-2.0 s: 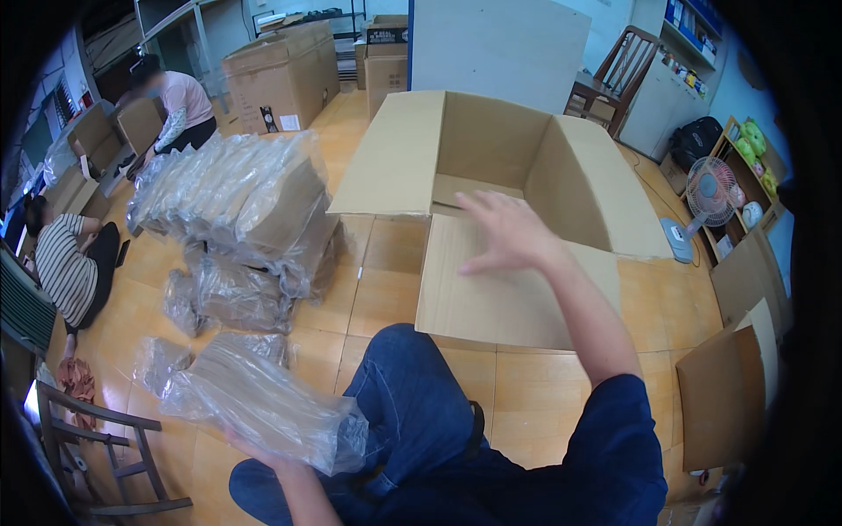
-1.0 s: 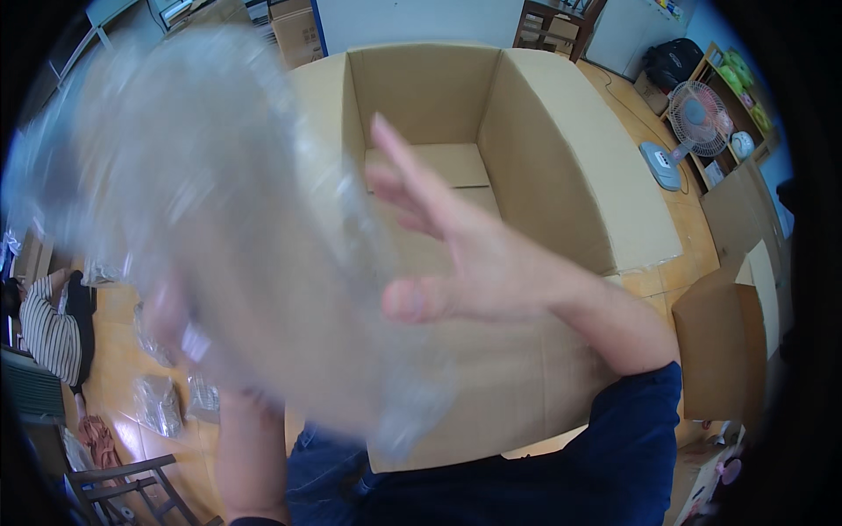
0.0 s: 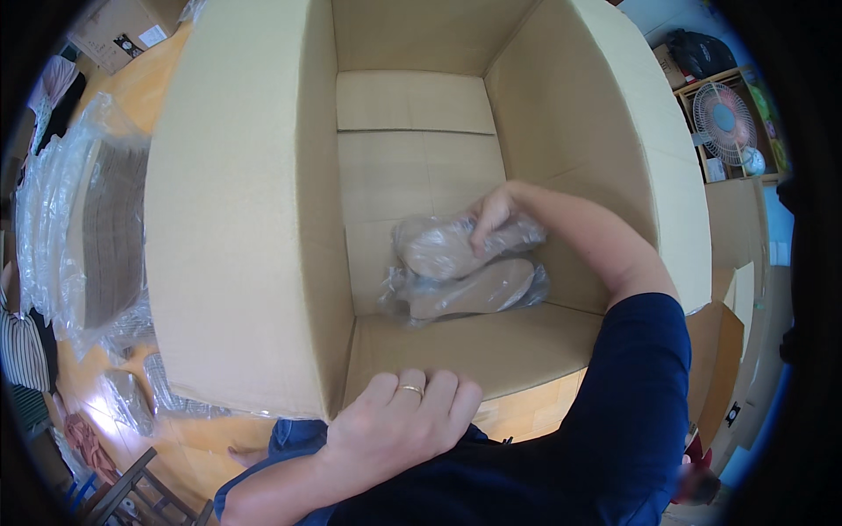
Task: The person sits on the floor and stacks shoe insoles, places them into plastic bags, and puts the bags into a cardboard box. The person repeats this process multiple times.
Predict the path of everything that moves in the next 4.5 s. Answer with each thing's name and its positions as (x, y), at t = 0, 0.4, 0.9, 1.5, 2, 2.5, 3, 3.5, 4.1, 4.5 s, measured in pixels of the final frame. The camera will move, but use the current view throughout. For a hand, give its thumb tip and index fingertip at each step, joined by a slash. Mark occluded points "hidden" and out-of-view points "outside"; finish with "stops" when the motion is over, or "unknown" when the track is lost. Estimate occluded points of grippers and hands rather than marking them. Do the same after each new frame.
clear plastic bag: (174, 397) (174, 397) (174, 397) (182, 392) (189, 422) (214, 413) (229, 398) (129, 435) (239, 403) (236, 404)
thick stack of tan insoles: (174, 397) (174, 397) (174, 397) (179, 393) (188, 421) (210, 413) (219, 401) (192, 418) (214, 422) (211, 429)
left hand: (431, 385)/(429, 396) (435, 367)/(433, 383) (458, 409)/(462, 395) (225, 370)/(218, 367) (217, 399)/(219, 402) (214, 384)/(209, 374) (188, 375)/(199, 364) (117, 483)/(117, 475) (232, 440)/(239, 432) (232, 443)/(234, 439)
right hand: (476, 253)/(453, 244) (482, 273)/(470, 263) (404, 297)/(393, 274) (366, 523)/(330, 489) (231, 385)/(233, 378) (249, 396)/(211, 367) (254, 410)/(208, 378) (200, 406)/(188, 353) (255, 356)/(209, 362) (245, 368)/(207, 373)

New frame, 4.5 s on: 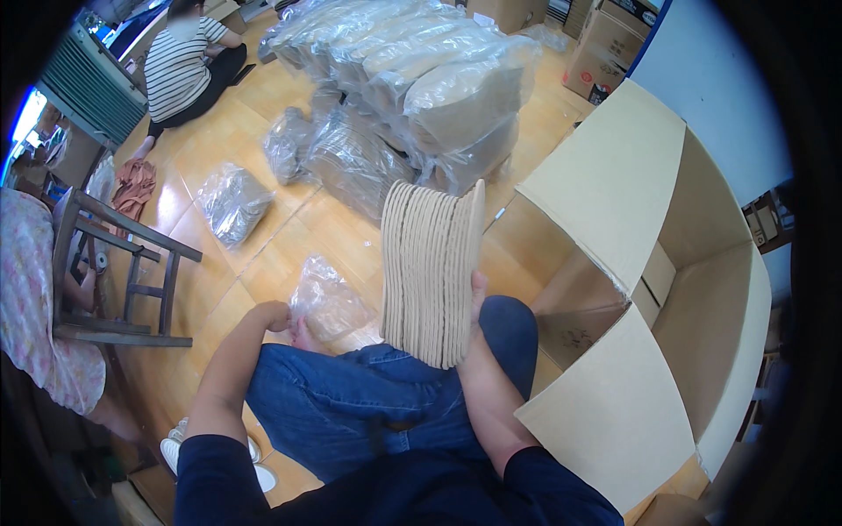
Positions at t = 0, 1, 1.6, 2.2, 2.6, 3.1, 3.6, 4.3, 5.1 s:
clear plastic bag: (329, 305) (289, 296) stops
thick stack of tan insoles: (430, 272) (378, 272) (376, 261) (381, 276) (384, 274) (373, 271) (355, 246) (352, 246) (345, 248)
thin stack of tan insoles: hidden hidden hidden hidden hidden (426, 272) (414, 269) (388, 262) (388, 262)
left hand: (284, 325)/(286, 325) (363, 264)/(389, 256) (383, 265)/(342, 243) (395, 286)/(342, 256) (397, 291)/(345, 257) (384, 280)/(341, 257) (334, 242)/(387, 241) (338, 238)/(372, 235) (309, 238)/(353, 218)
right hand: (478, 270)/(424, 247) (390, 282)/(408, 245) (406, 260)/(421, 241) (400, 271)/(421, 257) (405, 270)/(429, 250) (430, 271)/(457, 254) (395, 239)/(401, 205) (430, 234)/(444, 201) (407, 252)/(432, 209)

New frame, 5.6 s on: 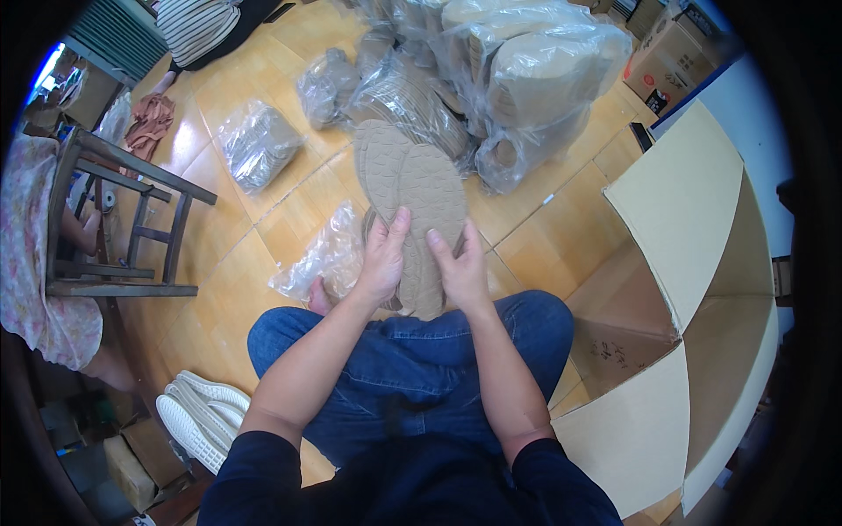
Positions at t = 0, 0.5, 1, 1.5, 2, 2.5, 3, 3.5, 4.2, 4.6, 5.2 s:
thick stack of tan insoles: (399, 217) (401, 213) (401, 210) (412, 246) (412, 245) (419, 240) (402, 227) (361, 227) (425, 245) (423, 246) (413, 242)
thin stack of tan insoles: (441, 239) (441, 239) (441, 239) (441, 239) (475, 247) (455, 236) (458, 226) (453, 249) (474, 247) stops
left hand: (383, 204)/(411, 194) (394, 205)/(420, 204) (389, 205)/(417, 209) (390, 213)/(367, 212) (389, 234)/(359, 241) (440, 250)/(382, 215) (394, 215)/(377, 211) (346, 230)/(355, 197) (398, 245)/(406, 222) (388, 240)/(403, 214) (386, 231)/(397, 214)
right hand: (436, 231)/(453, 201) (452, 224)/(459, 204) (483, 211)/(497, 196) (494, 213)/(527, 185) (468, 230)/(491, 216) (448, 233)/(469, 219) (452, 227)/(474, 206) (464, 216)/(490, 202) (431, 247)/(430, 218) (448, 240)/(431, 218) (498, 219)/(488, 200)

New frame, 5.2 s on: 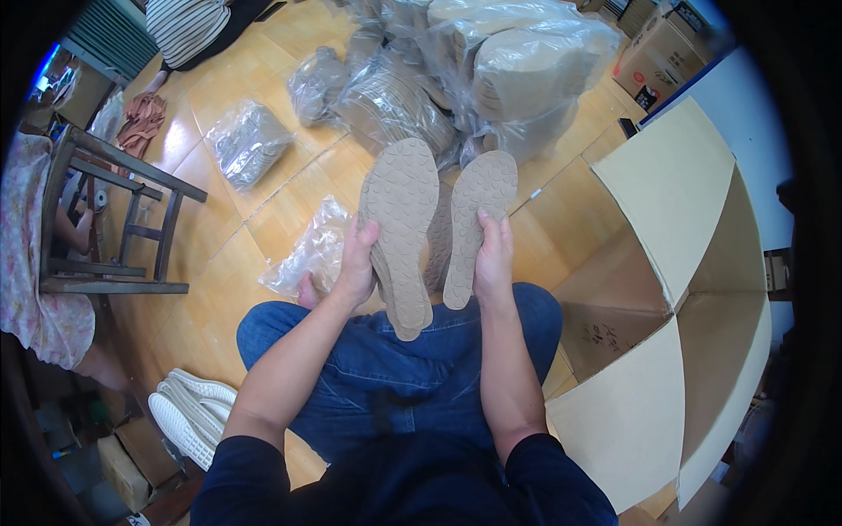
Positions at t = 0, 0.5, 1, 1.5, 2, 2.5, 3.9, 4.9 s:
thick stack of tan insoles: (400, 234) (393, 230) (404, 235) (402, 235) (393, 233) (401, 232) (309, 208) (347, 198)
single tan insole: hidden hidden hidden hidden hidden (421, 230) (356, 151) hidden
left hand: (373, 222)/(384, 207) (360, 217)/(382, 204) (383, 221)/(378, 205) (382, 218)/(375, 204) (374, 213)/(374, 200) (380, 229)/(380, 196) (262, 202)/(291, 163) (298, 192)/(339, 164)
right hand: (484, 210)/(474, 192) (497, 209)/(459, 184) (429, 227)/(442, 203) (421, 232)/(432, 211) (413, 234)/(429, 214) (424, 230)/(426, 217) (363, 111)/(345, 112) unknown

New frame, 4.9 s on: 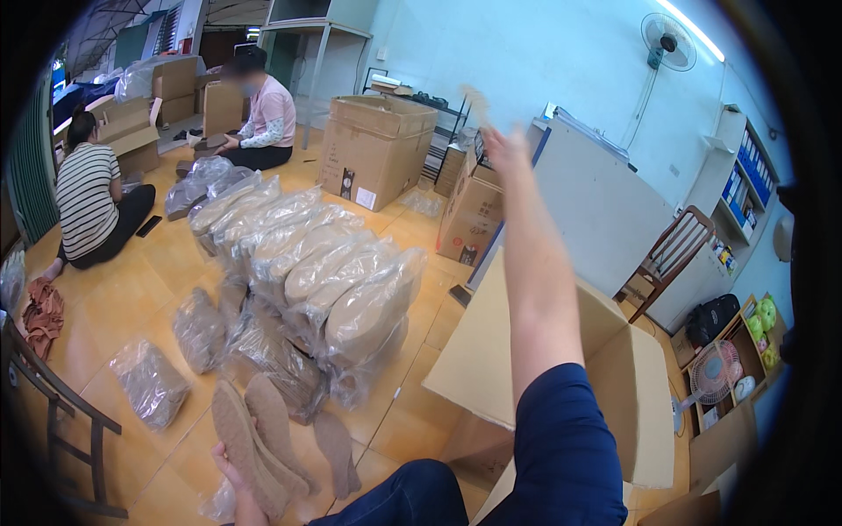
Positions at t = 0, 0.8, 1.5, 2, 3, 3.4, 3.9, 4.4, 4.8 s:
thick stack of tan insoles: (257, 443) (259, 450) (279, 458) (303, 456) (295, 453) (301, 458) (302, 454) (275, 456) (298, 450)
left hand: (218, 443)/(241, 416) (218, 450)/(243, 422) (251, 445)/(270, 431) (281, 452)/(265, 433) (288, 449)/(271, 433) (297, 453)/(285, 437) (289, 449)/(282, 436) (258, 448)/(280, 433) (287, 452)/(297, 446)
right hand: (495, 124)/(474, 135) (286, 363)/(292, 343) (348, 425)/(330, 433) (337, 437)/(325, 426) (316, 447)/(314, 419) (310, 457)/(315, 427) (305, 466)/(322, 421) (353, 430)/(322, 423) (320, 449)/(326, 419)

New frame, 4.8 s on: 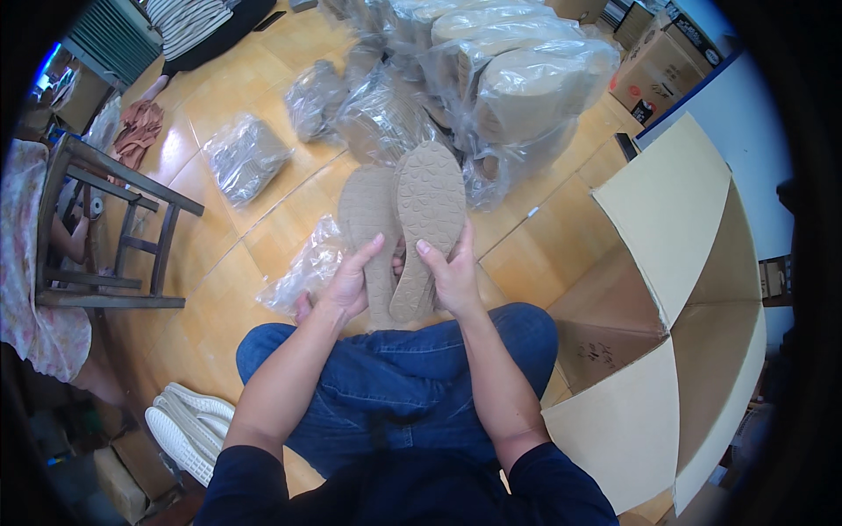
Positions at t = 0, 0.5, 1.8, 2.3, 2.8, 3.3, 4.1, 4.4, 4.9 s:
thick stack of tan insoles: (395, 237) (386, 240) (374, 235) (376, 233) (365, 231) (338, 231) (373, 232) (361, 228) (369, 234)
left hand: (379, 237)/(396, 233) (372, 242)/(392, 230) (374, 237)/(379, 220) (381, 241)/(381, 219) (371, 234)/(377, 218) (346, 212)/(361, 216) (374, 230)/(384, 222) (337, 215)/(369, 214) (342, 218)/(378, 214)
right hand: (423, 241)/(444, 206) (417, 245)/(408, 220) (471, 217)/(476, 199) (437, 228)/(460, 201) (460, 217)/(483, 194) (443, 227)/(479, 212) (424, 232)/(425, 214) (437, 229)/(444, 203) (435, 228)/(437, 208)

